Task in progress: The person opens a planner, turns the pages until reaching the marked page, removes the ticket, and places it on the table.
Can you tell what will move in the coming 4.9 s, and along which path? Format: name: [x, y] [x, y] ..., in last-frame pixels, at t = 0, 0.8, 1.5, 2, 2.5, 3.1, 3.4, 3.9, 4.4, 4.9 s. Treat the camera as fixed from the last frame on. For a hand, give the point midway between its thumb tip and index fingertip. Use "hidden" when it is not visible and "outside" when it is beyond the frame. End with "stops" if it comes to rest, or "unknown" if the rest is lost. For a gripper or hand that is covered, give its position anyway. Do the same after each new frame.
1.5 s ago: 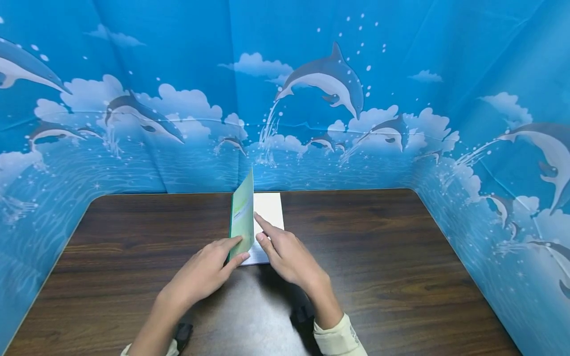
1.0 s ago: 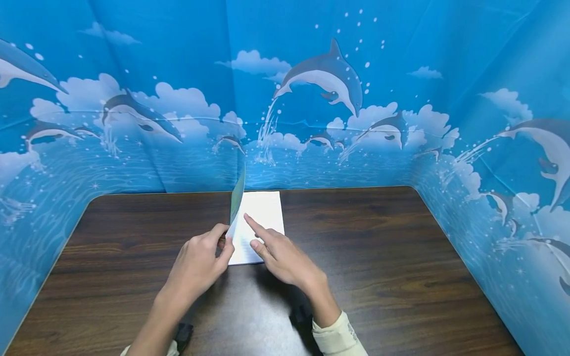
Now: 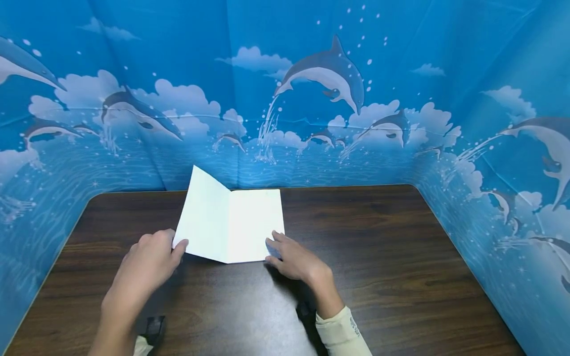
left hand: [174, 245] [159, 260] [162, 266] stops

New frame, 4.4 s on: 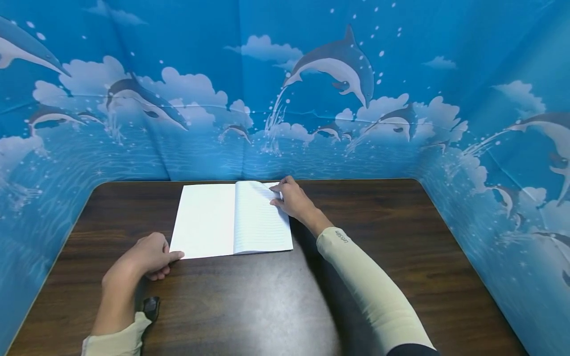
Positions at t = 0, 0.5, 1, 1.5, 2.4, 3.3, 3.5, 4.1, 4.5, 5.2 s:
green-covered lined notebook: [234, 219] [234, 219] [234, 218] [234, 218] [234, 218] [233, 219] [229, 221] [230, 228] [234, 202] [237, 203]
right hand: [264, 195] [267, 194] [271, 185] [265, 181] [233, 180] [205, 186] [196, 188] [186, 211] [187, 221] [190, 221]

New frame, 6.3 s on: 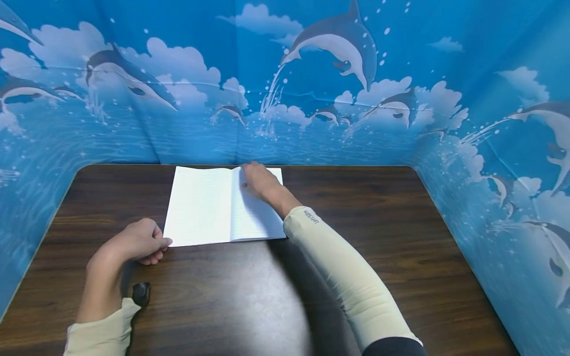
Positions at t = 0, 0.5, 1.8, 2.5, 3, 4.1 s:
right hand: [236, 179] [258, 185] [259, 179] [270, 169] [264, 166] [229, 156]

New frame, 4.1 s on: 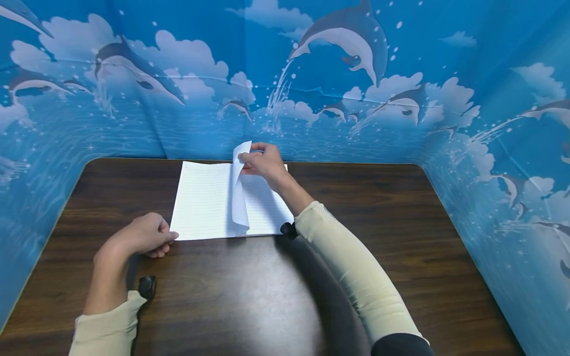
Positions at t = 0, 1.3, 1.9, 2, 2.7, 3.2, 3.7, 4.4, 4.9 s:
green-covered lined notebook: [233, 200] [232, 214] [239, 188] [239, 188] [240, 187] [233, 214] [237, 199] stops
right hand: [236, 152] [195, 184] [188, 201] [189, 201] [192, 200] [207, 191] [248, 177] [266, 181] [265, 183]

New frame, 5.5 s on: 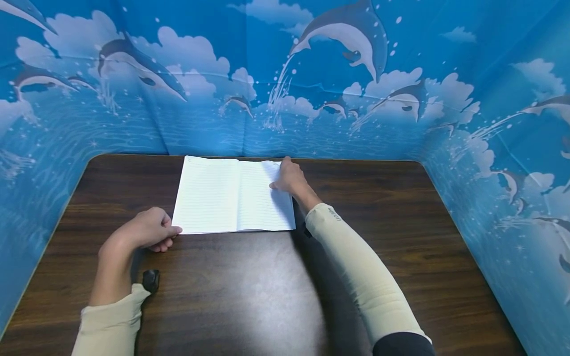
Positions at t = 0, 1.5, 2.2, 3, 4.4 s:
right hand: [271, 173] [263, 162] [249, 155] [217, 157] [190, 188]

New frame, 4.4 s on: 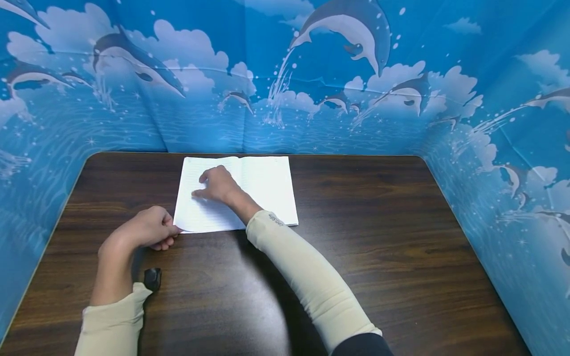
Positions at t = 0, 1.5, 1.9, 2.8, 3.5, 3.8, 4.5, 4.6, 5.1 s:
right hand: [189, 186] [200, 190] [207, 187] [249, 178] [270, 175] [270, 175] [263, 173] [263, 171] [274, 158]

